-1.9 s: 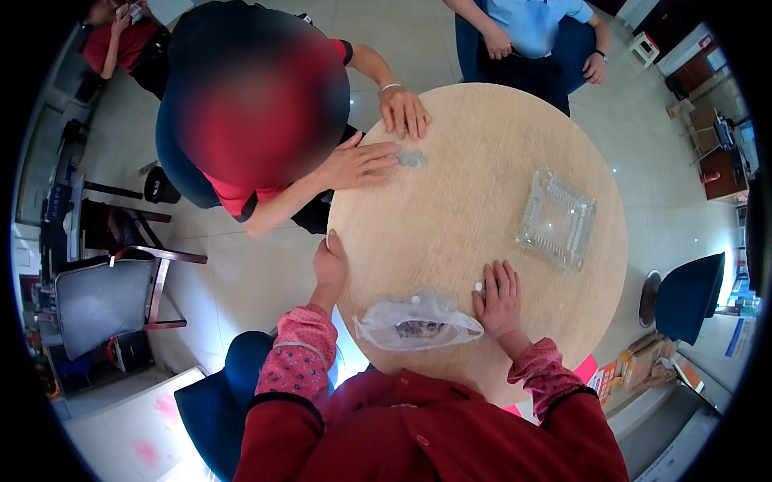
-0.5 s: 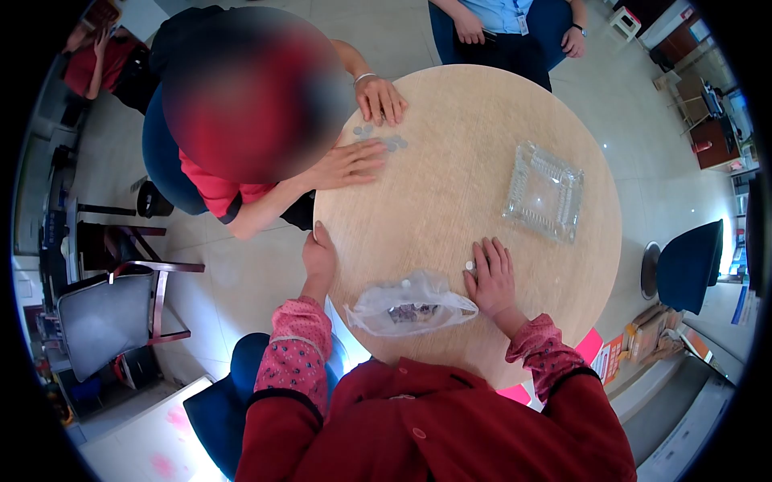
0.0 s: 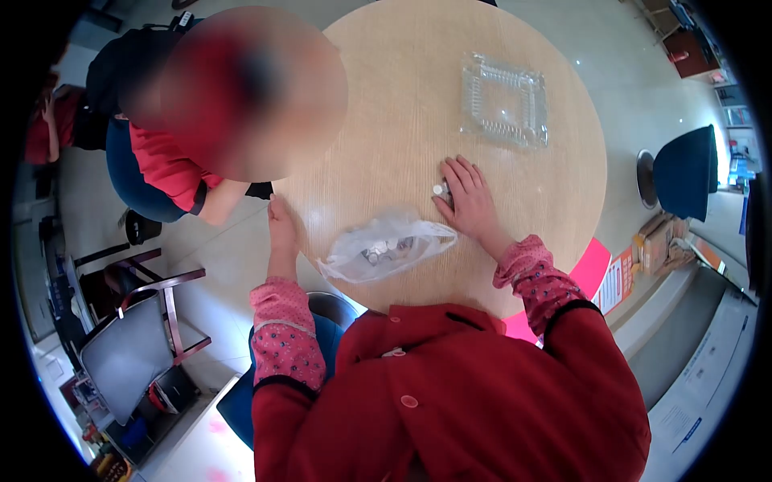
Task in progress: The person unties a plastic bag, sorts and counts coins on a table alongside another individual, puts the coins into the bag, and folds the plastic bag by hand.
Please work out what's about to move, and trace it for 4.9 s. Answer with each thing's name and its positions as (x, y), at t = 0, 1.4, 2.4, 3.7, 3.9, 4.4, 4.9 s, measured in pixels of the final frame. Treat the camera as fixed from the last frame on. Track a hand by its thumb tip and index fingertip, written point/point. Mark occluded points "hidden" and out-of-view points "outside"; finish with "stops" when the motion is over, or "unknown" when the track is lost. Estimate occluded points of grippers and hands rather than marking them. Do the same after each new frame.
translucent plastic bag of coins: (386, 248) (392, 244) (380, 243) (391, 247) (381, 250) (374, 256) (358, 259)
left hand: (275, 196)/(286, 197) (341, 233)/(338, 224) (397, 270)/(398, 245) (344, 263)/(347, 240) (346, 257)/(342, 232) (345, 255)/(341, 227) (341, 254)/(336, 226)
right hand: (441, 198)/(446, 165) (441, 194)/(450, 187) (437, 201)/(446, 199) (463, 153)/(468, 167) (435, 174)/(427, 185) (361, 228)/(359, 236) (370, 219)/(364, 226)

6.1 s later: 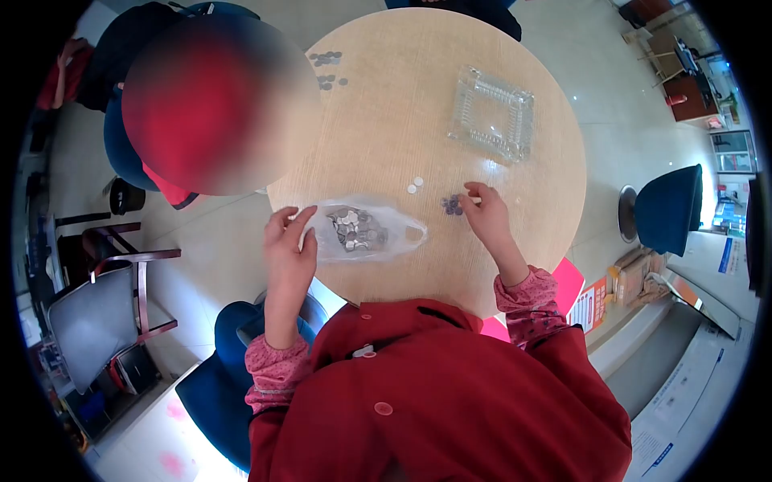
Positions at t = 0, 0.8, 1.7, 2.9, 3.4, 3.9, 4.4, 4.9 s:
small handful of silver coins: (446, 201) (442, 201) (423, 202) (438, 208) (438, 211) (440, 212) (441, 209) (434, 215)
left hand: (310, 229)/(312, 205) (409, 190)/(418, 176) (408, 197)/(410, 192) (396, 199)/(393, 191) (369, 234)/(371, 232) (423, 214)/(429, 198) (423, 213)/(429, 200) (424, 214)/(428, 209)
right hand: (460, 196)/(464, 187) (448, 214)/(455, 199) (437, 210)/(438, 206) (430, 235)/(429, 221) (447, 221)/(450, 213) (448, 221)/(455, 216) (448, 212)/(447, 200) (438, 220)/(444, 212)

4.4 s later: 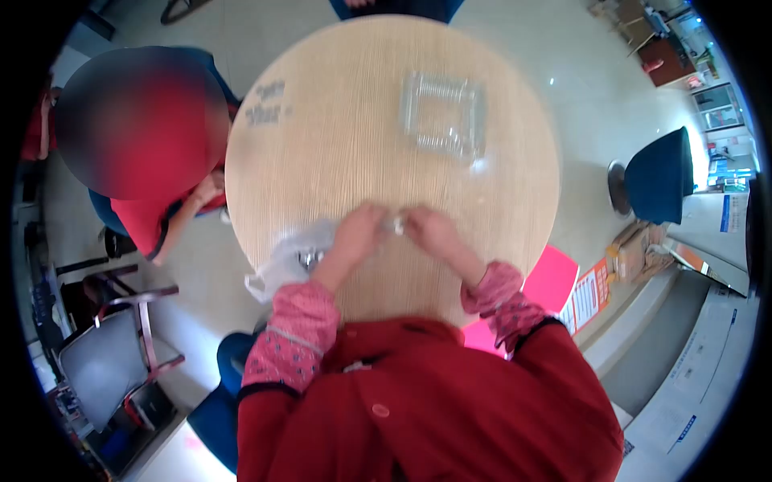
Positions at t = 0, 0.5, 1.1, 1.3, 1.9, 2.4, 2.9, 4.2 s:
left hand: (381, 230)/(385, 216) (382, 231)/(384, 226) (385, 231)/(385, 228) (391, 233)/(388, 229) (304, 249)/(304, 237) (326, 294)/(332, 283) (334, 299)/(340, 293) (329, 304)/(334, 294)
right hand: (406, 226)/(404, 213) (397, 234)/(403, 225) (396, 241)/(404, 234) (401, 244)/(401, 235) (354, 251)/(350, 242) (402, 212)/(405, 201) (392, 215)/(396, 207) (379, 219)/(379, 212)

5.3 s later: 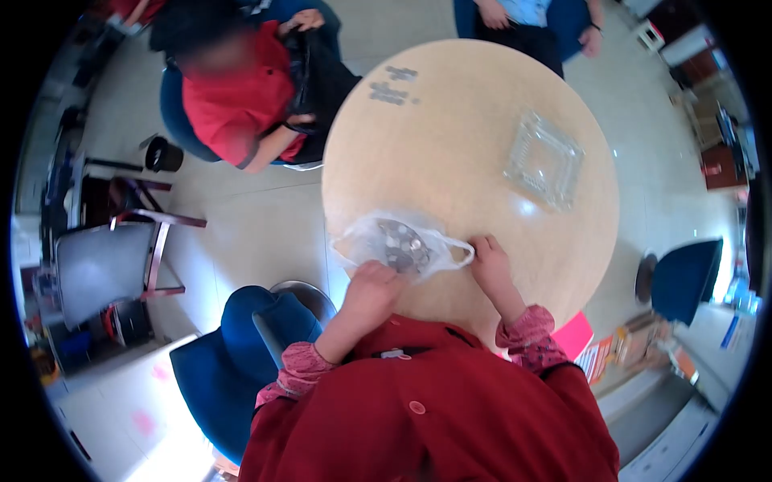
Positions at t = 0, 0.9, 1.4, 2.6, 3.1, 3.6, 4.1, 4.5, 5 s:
translucent plastic bag of coins: (401, 246) (361, 247) (399, 257) (415, 269) stops
pale green banknote: hidden hidden hidden hidden (339, 61) (449, 186) (448, 185) (496, 191) (425, 254)
left hand: (395, 289)/(404, 282) (400, 296)/(405, 291) (351, 282)/(356, 276) (351, 241)/(355, 237) (374, 255)/(373, 229) (369, 254)/(374, 228) (374, 252)/(372, 229) (367, 248)/(369, 227) (388, 269)/(393, 240)
right hand: (470, 251)/(471, 244) (446, 273)/(430, 263) (421, 315)/(410, 306) (494, 242)/(497, 228) (489, 255)/(502, 233) (472, 210)/(479, 187) (456, 200)/(466, 191) (494, 217)/(486, 206) (439, 264)/(429, 255)

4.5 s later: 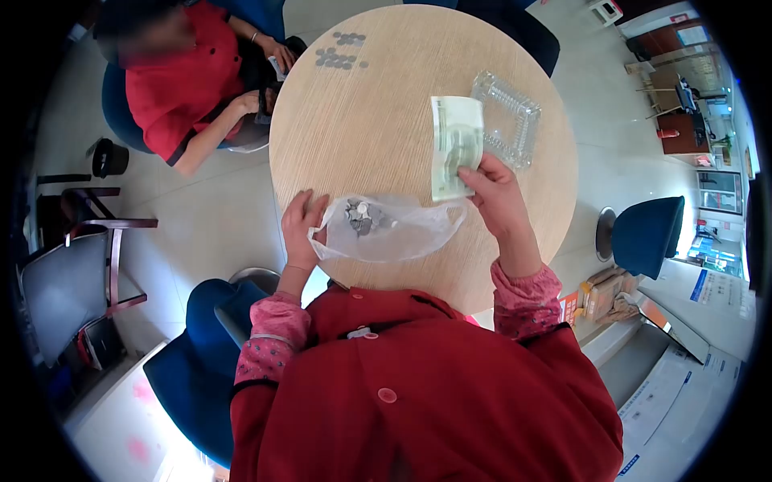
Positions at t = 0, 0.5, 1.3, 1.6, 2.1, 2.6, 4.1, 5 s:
translucent plastic bag of coins: (386, 228) (386, 228) (386, 228) (386, 228) (373, 228) (379, 224) (408, 250) (425, 247)
pale green banknote: (456, 147) (386, 219) (394, 237) (393, 223) (375, 227) (376, 222) (379, 225) hidden
left hand: (323, 219)/(323, 197) (350, 236)/(353, 203) (379, 254)/(394, 239) (364, 246)/(368, 224) (335, 236)/(341, 214) (327, 229)/(327, 215) (349, 248)/(353, 225) (412, 270)/(429, 253)
right hand: (457, 172)/(448, 161) (402, 227)/(391, 219) (413, 221)/(396, 227) (408, 224)/(401, 212) (391, 223)/(393, 219) (386, 231)/(391, 227) (447, 241)/(439, 247) (408, 270)/(398, 244)

